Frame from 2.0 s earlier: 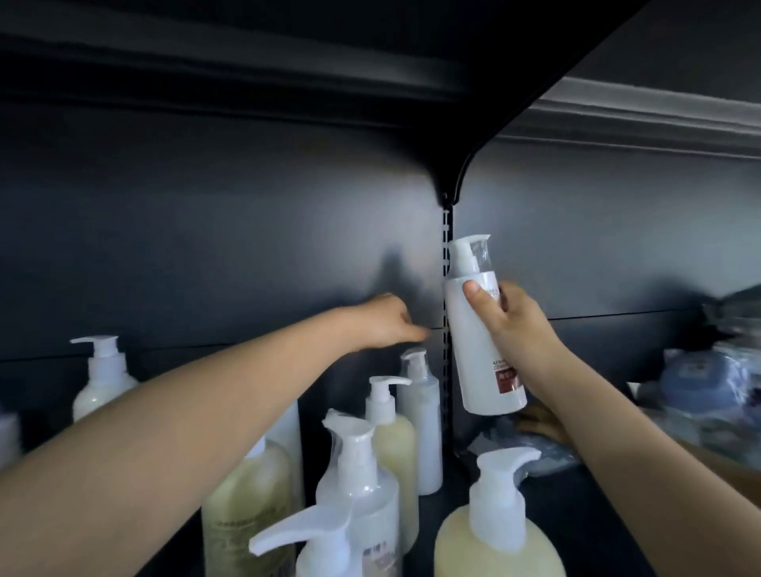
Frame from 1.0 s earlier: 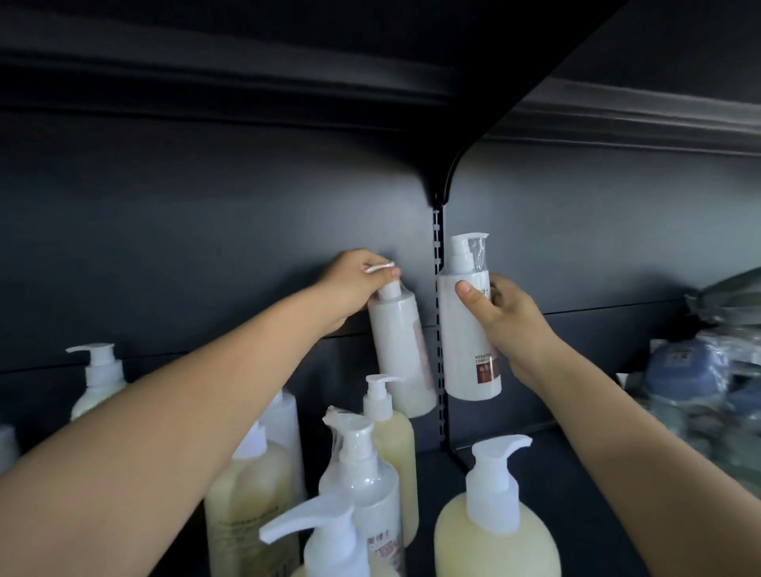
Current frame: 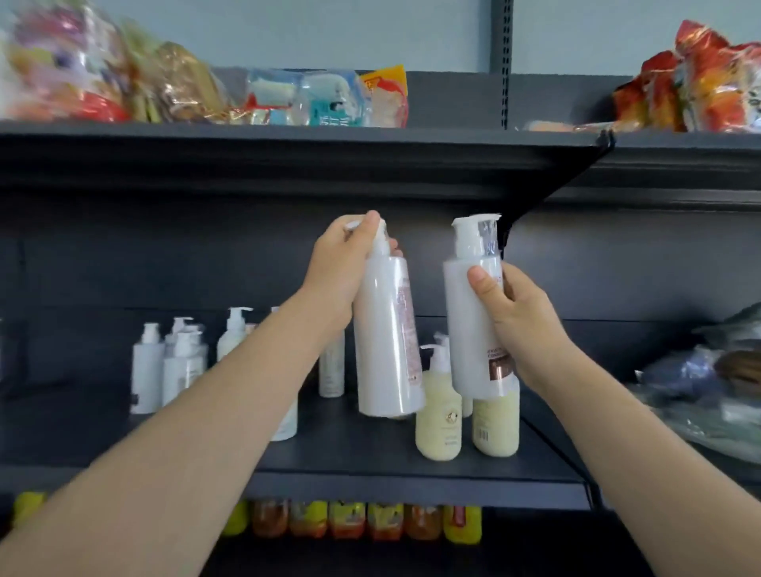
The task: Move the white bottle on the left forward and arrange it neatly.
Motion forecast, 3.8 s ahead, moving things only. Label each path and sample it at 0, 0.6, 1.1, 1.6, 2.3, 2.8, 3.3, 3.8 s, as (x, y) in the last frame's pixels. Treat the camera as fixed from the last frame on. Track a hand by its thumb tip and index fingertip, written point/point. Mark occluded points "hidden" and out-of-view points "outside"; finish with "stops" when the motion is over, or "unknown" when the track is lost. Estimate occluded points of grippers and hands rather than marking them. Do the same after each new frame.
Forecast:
white pump bottle with maroon label: (479, 319) (20, 476) outside (13, 361) (88, 348) (100, 356) (106, 357) (97, 355)
white pump bottle with maroon label: (386, 330) outside outside outside (58, 350) (67, 360) (72, 361) (58, 357)
left hand: (375, 213)/(383, 223) outside outside outside (67, 299)/(72, 301) (74, 316)/(75, 316) (77, 325)/(69, 328) (46, 334)/(37, 335)
right hand: (473, 263)/(466, 269) (46, 366)/(34, 405) outside (4, 326)/(24, 328) (86, 327)/(96, 327) (86, 343)/(113, 344) (97, 351)/(121, 348) (65, 370)/(96, 360)

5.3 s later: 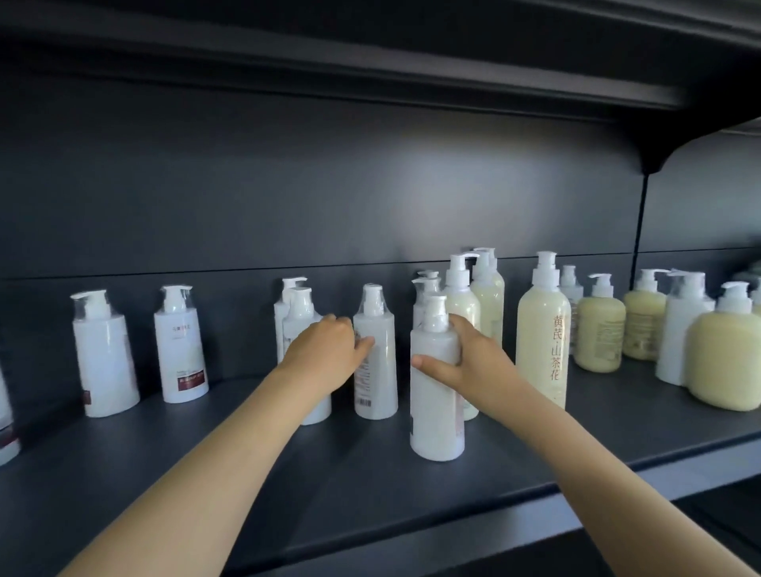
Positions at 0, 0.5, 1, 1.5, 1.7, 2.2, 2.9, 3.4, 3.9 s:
white pump bottle with maroon label: (375, 360) (378, 361) (369, 376) (304, 446) (217, 482) outside outside outside (17, 422)
white pump bottle with maroon label: (436, 387) (438, 390) (454, 401) (467, 466) (413, 500) (108, 474) (29, 455) (51, 448) (34, 428)
left hand: (369, 330)/(344, 337) (396, 325)/(359, 317) (385, 333)/(357, 324) (339, 398)/(286, 363) (219, 454)/(163, 396) outside outside outside outside
right hand: (408, 356)/(430, 323) (417, 349)/(428, 326) (437, 346)/(443, 338) (449, 391)/(458, 371) (379, 437)/(393, 386) outside/(66, 383) outside outside/(12, 435) outside/(117, 544)

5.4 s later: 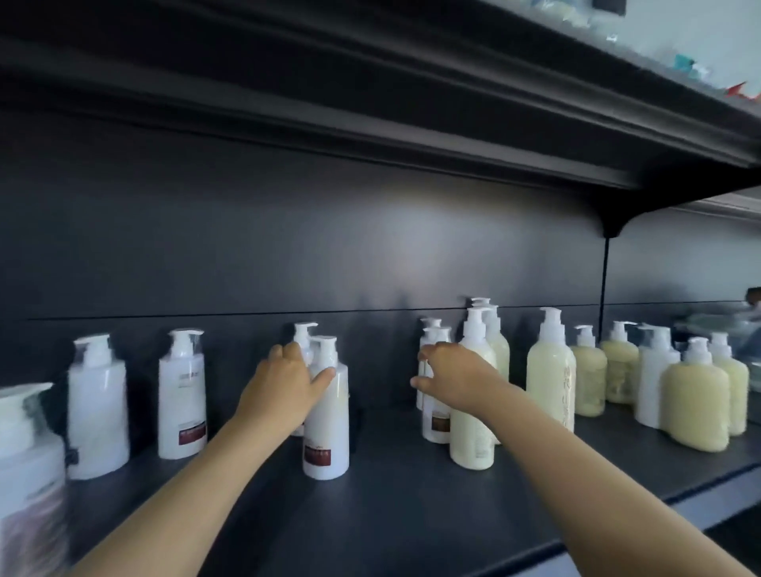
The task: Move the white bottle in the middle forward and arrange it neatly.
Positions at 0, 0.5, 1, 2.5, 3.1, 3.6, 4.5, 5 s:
white pump bottle with maroon label: (326, 416) (326, 416) (325, 415) (304, 432) (214, 455) (145, 428) (140, 421) (142, 431)
white pump bottle with maroon label: (438, 402) (436, 395) (410, 382) (394, 417) (321, 437) (228, 405) (221, 407) (232, 392)
left hand: (332, 361)/(298, 346) (345, 375)/(322, 361) (343, 372)/(323, 354) (326, 383)/(294, 369) (242, 383)/(197, 375) (175, 380)/(112, 381) (174, 409)/(95, 384) (294, 469)/(262, 473)
right hand: (412, 375)/(422, 359) (414, 348)/(427, 319) (403, 341)/(392, 321) (369, 390)/(381, 364) (286, 407)/(296, 377) (203, 385)/(216, 359) (228, 404)/(241, 386) (399, 477)/(395, 437)

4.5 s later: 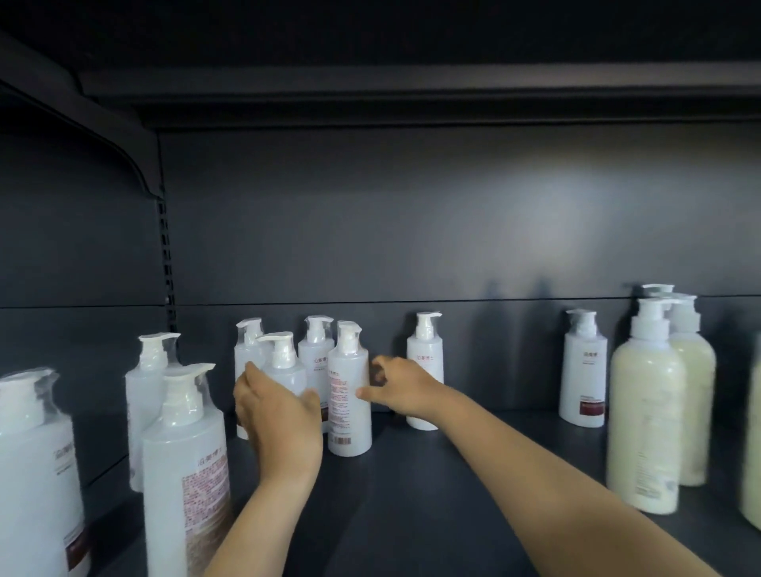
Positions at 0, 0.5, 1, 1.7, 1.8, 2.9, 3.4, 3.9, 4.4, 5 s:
white pump bottle with maroon label: (424, 369) (424, 369) (424, 369) (424, 369) (424, 369) (468, 362) (456, 374) (428, 383) (370, 473) (281, 486)
white pump bottle with maroon label: (583, 375) (583, 375) (583, 375) (583, 375) (583, 375) (585, 362) (554, 375) (518, 380) (513, 449) (366, 436)
left hand: (309, 392)/(250, 363) (421, 479)/(387, 474) (652, 511)/(575, 526) (456, 355)/(433, 365) (447, 349)/(421, 345) (481, 338)/(456, 333) (467, 343)/(442, 338) (445, 346)/(415, 342) (413, 422)/(368, 416) (314, 435)/(271, 427)
right hand: (355, 391)/(367, 374) (549, 512)/(539, 458) outside (523, 383)/(538, 374) (513, 377)/(529, 372) (553, 353)/(603, 365) (535, 358)/(561, 358) (499, 361)/(527, 356) (485, 427)/(498, 401) (334, 416)/(349, 396)

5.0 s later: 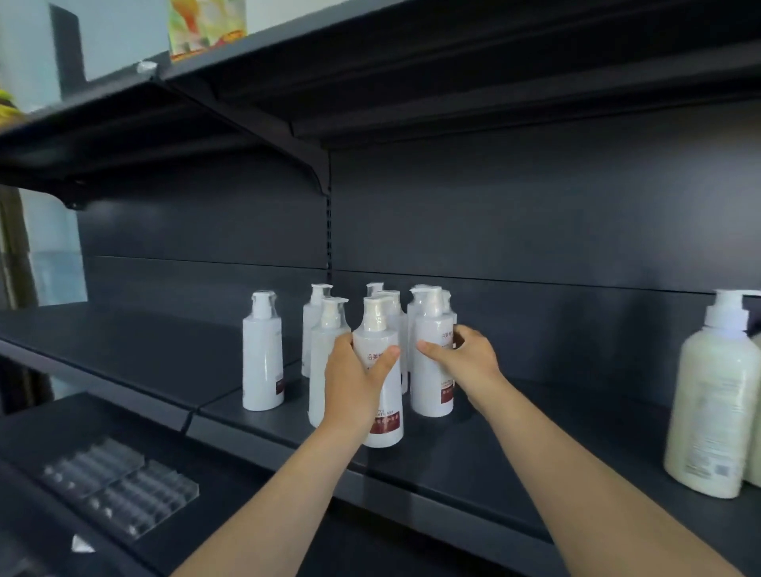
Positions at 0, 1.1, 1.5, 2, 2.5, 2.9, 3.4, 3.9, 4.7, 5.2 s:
left hand: (396, 344)/(373, 336) (379, 366)/(357, 367) (494, 499)/(459, 473) outside outside outside outside outside outside outside
right hand: (414, 344)/(429, 336) (467, 392)/(485, 380) (640, 548)/(656, 489) unknown

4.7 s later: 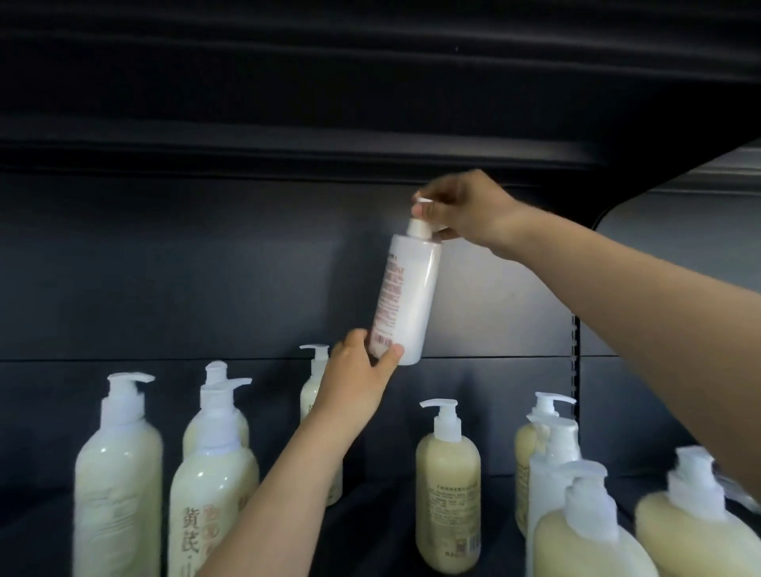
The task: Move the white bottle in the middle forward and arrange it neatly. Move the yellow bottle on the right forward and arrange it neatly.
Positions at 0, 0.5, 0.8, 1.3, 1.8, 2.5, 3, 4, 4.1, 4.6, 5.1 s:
white pump bottle with maroon label: (405, 294) (319, 363) outside hidden outside outside outside outside outside hidden hidden
left hand: (396, 341)/(375, 331) (315, 466)/(327, 434) outside unknown
right hand: (408, 209)/(406, 203) (303, 171)/(312, 177) outside/(11, 236) unknown

